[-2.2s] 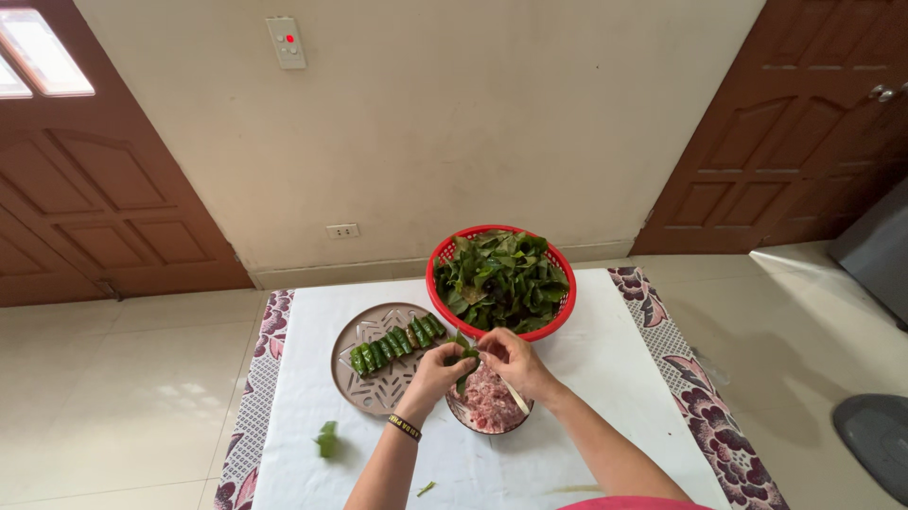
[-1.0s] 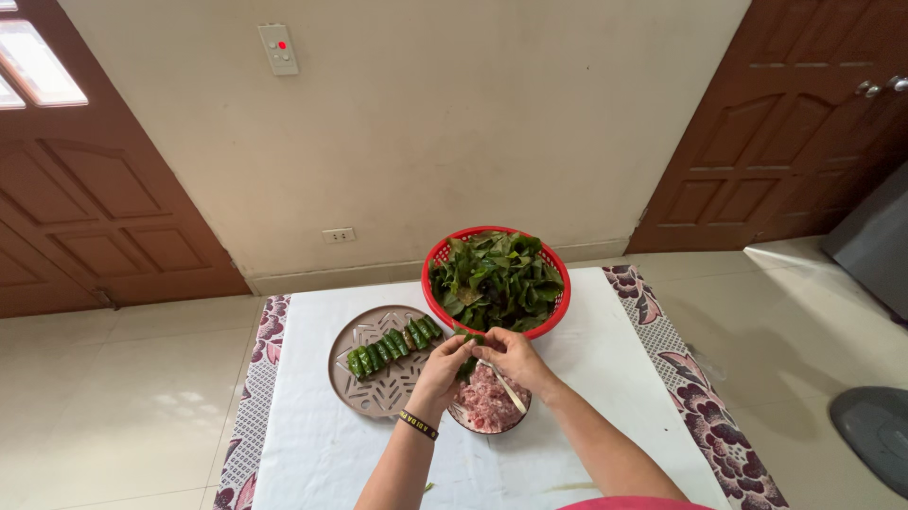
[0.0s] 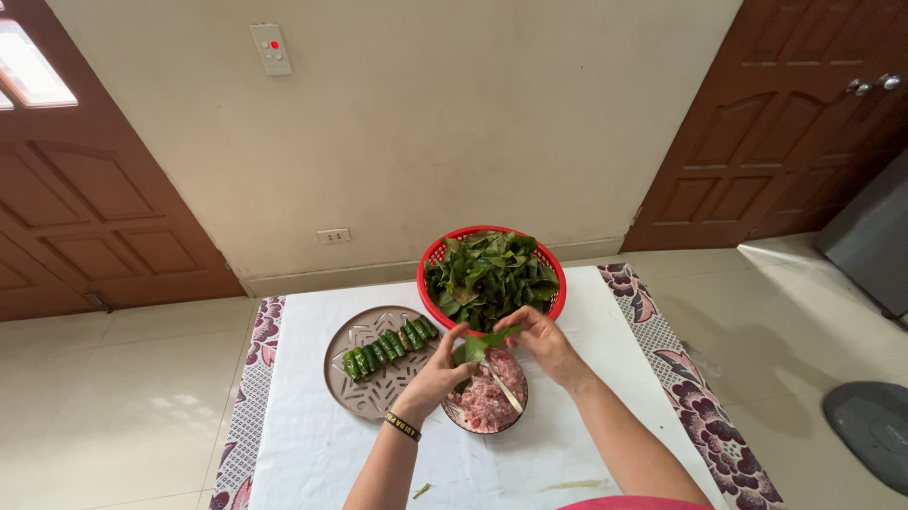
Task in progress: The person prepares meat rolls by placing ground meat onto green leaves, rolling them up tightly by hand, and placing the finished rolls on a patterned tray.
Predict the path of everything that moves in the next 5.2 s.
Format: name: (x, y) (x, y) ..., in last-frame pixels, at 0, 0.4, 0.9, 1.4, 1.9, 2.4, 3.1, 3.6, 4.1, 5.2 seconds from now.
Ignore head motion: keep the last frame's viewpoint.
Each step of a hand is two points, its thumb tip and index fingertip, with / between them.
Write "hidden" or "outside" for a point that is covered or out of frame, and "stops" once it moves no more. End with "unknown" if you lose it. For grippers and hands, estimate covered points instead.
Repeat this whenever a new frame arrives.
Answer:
green leaf wrapper: (482, 344) (478, 356) (472, 360) (482, 363) (487, 361) (493, 365) (439, 382) (449, 421) (453, 423) (464, 425)
metal spoon: (501, 385) (501, 385) (501, 385) (501, 385) (501, 385) (501, 385) (497, 366) (507, 420) (494, 428) (490, 429)
left hand: (476, 368)/(470, 331) (476, 365)/(455, 318) (461, 340)/(476, 339) (468, 338)/(485, 348) (481, 359)/(487, 336) (483, 386)/(487, 353) (438, 381)/(439, 374) (448, 418)/(449, 411) (454, 417)/(454, 411) (466, 418)/(470, 412)
right hand: (511, 333)/(507, 330) (502, 343)/(500, 336) (491, 361)/(483, 356) (490, 342)/(483, 333) (492, 340)/(493, 314) (495, 347)/(497, 346) (514, 398)/(505, 368) (526, 462)/(518, 421) (515, 470)/(498, 429) (506, 446)/(492, 422)

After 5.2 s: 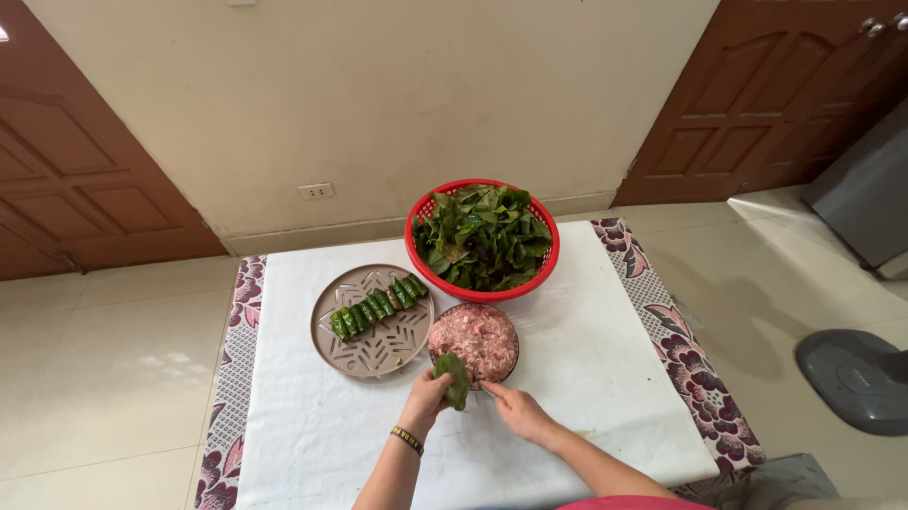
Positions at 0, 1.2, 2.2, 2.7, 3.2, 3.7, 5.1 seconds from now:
green leaf wrapper: (453, 380) (462, 337) (472, 343) (471, 341) (462, 336) (460, 337) (471, 309)
metal spoon: (478, 384) (476, 322) hidden hidden (460, 323) stops
left hand: (454, 373)/(458, 367) (460, 330)/(461, 312) (464, 327)/(469, 319) (464, 326)/(466, 317) (451, 322)/(453, 318) (452, 326)/(453, 321) (463, 317)/(461, 318)
right hand: (494, 399)/(480, 377) (496, 341)/(482, 320) (483, 328)/(477, 313) (480, 322)/(476, 313) (483, 321)/(482, 315) (477, 329)/(469, 309) (473, 315)/(470, 315)

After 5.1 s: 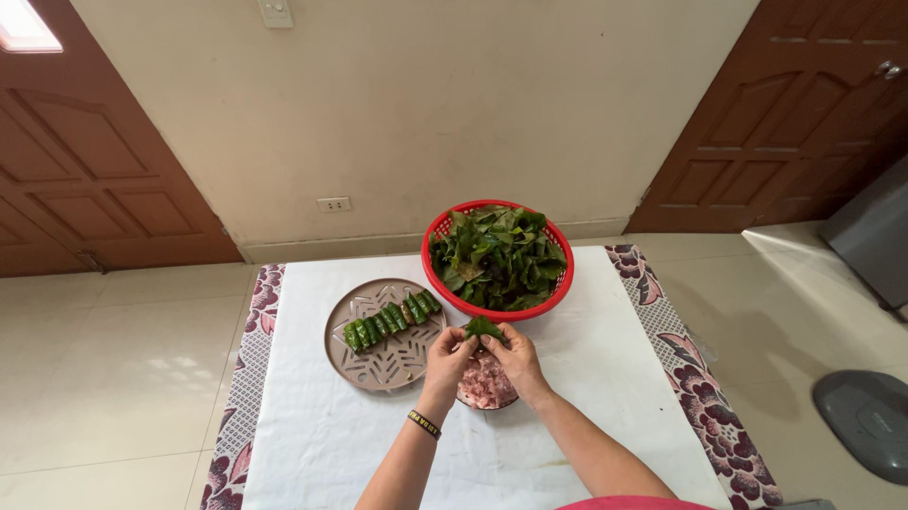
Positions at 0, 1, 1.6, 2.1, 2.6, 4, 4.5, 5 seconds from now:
green leaf wrapper: (482, 330) (475, 337) (409, 346) (335, 343) (343, 337) (353, 340) stops
left hand: (474, 338)/(473, 339) (467, 339)/(467, 333) (403, 339)/(401, 338) (339, 339)/(332, 340) (346, 340)/(340, 341) (393, 330)/(381, 311) (396, 331)/(378, 309) (423, 319)/(404, 291)
right hand: (485, 336)/(481, 336) (482, 335)/(480, 333) (462, 373)/(455, 351) (473, 376)/(466, 353) (475, 375)/(468, 356) (480, 368)/(472, 351) (478, 342)/(471, 329) (512, 275)/(503, 261)

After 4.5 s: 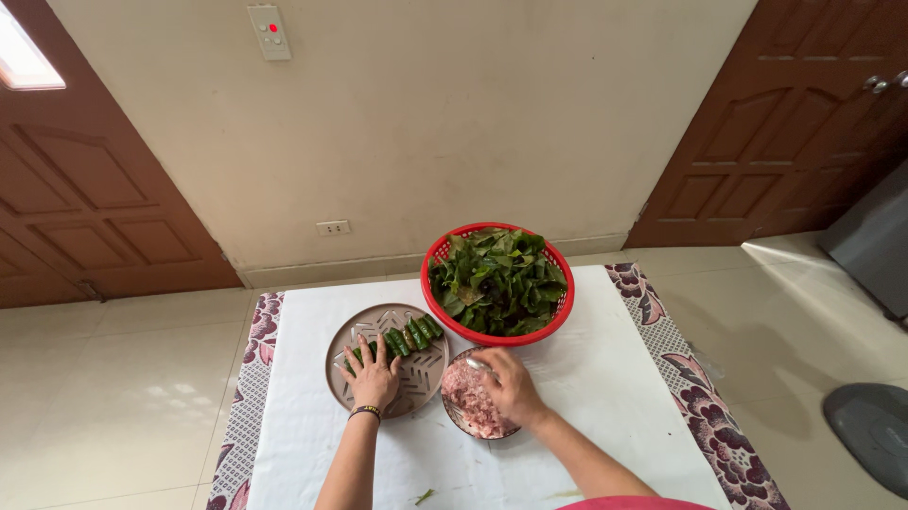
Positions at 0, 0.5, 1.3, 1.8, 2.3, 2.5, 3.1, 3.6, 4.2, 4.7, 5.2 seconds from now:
dark wilted leaf: hidden (516, 295) (510, 332) (541, 355) (555, 374) stops
small dark green leaf: hidden hidden hidden hidden hidden hidden (483, 361) (515, 371) hidden hidden hidden
large green leaf: hidden hidden hidden hidden hidden hidden (525, 289) (519, 296) (493, 332) (492, 349) (491, 350)
left hand: (398, 357)/(379, 335) (425, 346)/(406, 317) (488, 337)/(491, 329) (481, 352)/(478, 338) (479, 353)/(481, 345) (480, 350)/(482, 343) (490, 347)/(485, 330) (511, 346)/(514, 327) (485, 342)/(492, 339) (483, 352)/(488, 348) (487, 355)/(488, 351)
right hand: (482, 371)/(474, 357) (515, 299)/(506, 284) (526, 320)/(523, 309) (555, 343)/(545, 332) (562, 288)/(562, 276) (563, 281)/(564, 275) (557, 284)/(556, 281) (552, 294)/(550, 292) (495, 380)/(493, 366) (502, 358)/(505, 343) (502, 356)/(505, 349)

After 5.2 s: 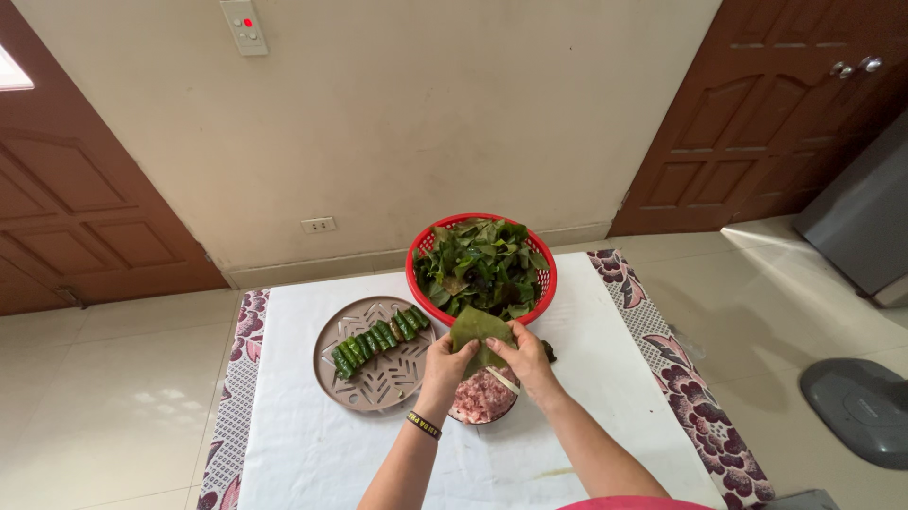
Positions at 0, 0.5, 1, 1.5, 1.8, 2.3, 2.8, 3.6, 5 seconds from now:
metal spoon: (499, 377) hidden hidden hidden (481, 363) (487, 367) (462, 406) (480, 420) (488, 415)
large green leaf: (480, 334) (477, 360) (479, 367) (470, 360) (437, 373) (450, 428) (441, 418) (443, 416) (449, 395)
left hand: (475, 340)/(477, 336) (459, 334)/(471, 333) (473, 345)/(474, 336) (467, 354)/(472, 344) (437, 366)/(441, 359) (448, 420)/(455, 413) (435, 405)/(439, 396) (436, 403)/(440, 393) (442, 386)/(446, 377)
right hand: (490, 338)/(493, 332) (508, 363)/(484, 350) (482, 364)/(476, 356) (478, 364)/(482, 368) (500, 379)/(504, 370) (499, 392)/(498, 368) (495, 434)/(472, 407) (500, 433)/(488, 423) (504, 422)/(487, 414)

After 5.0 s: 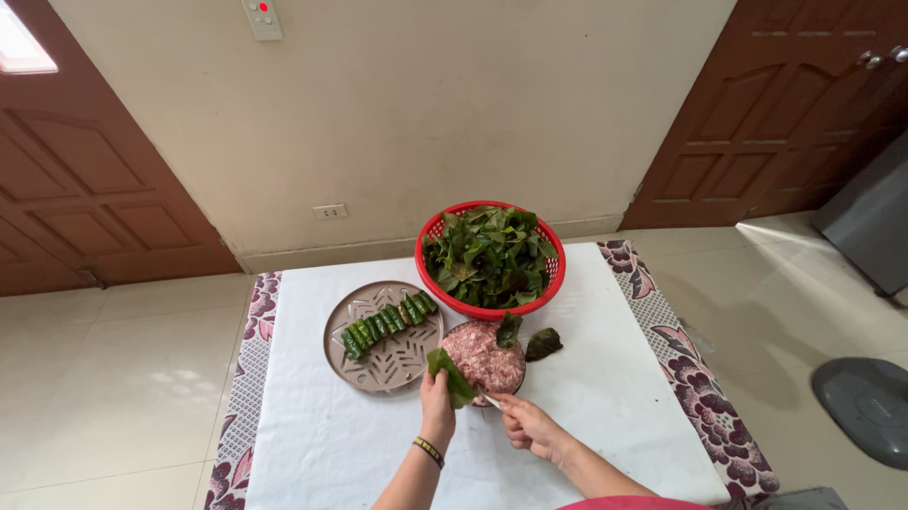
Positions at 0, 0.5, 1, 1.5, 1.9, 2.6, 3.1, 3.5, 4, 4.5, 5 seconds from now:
metal spoon: (488, 398) (476, 355) (481, 348) (476, 344) stops
left hand: (443, 368)/(448, 360) (461, 358)/(466, 347) (451, 359)/(454, 342) (466, 360)/(470, 340) (446, 348)/(452, 339) (464, 357)/(467, 338) (467, 351)/(470, 339) (461, 345)/(463, 341) (451, 357)/(458, 340) (463, 357)/(470, 341) (460, 352)/(469, 346)
right hand: (503, 405)/(487, 397) (502, 382)/(488, 358) (504, 371)/(489, 347) (467, 350)/(465, 340) (478, 383)/(474, 369) (475, 344)/(474, 342) (475, 355)/(471, 342) (477, 353)/(472, 339) (490, 373)/(482, 354) (475, 362)/(472, 351) (481, 358)/(482, 350)

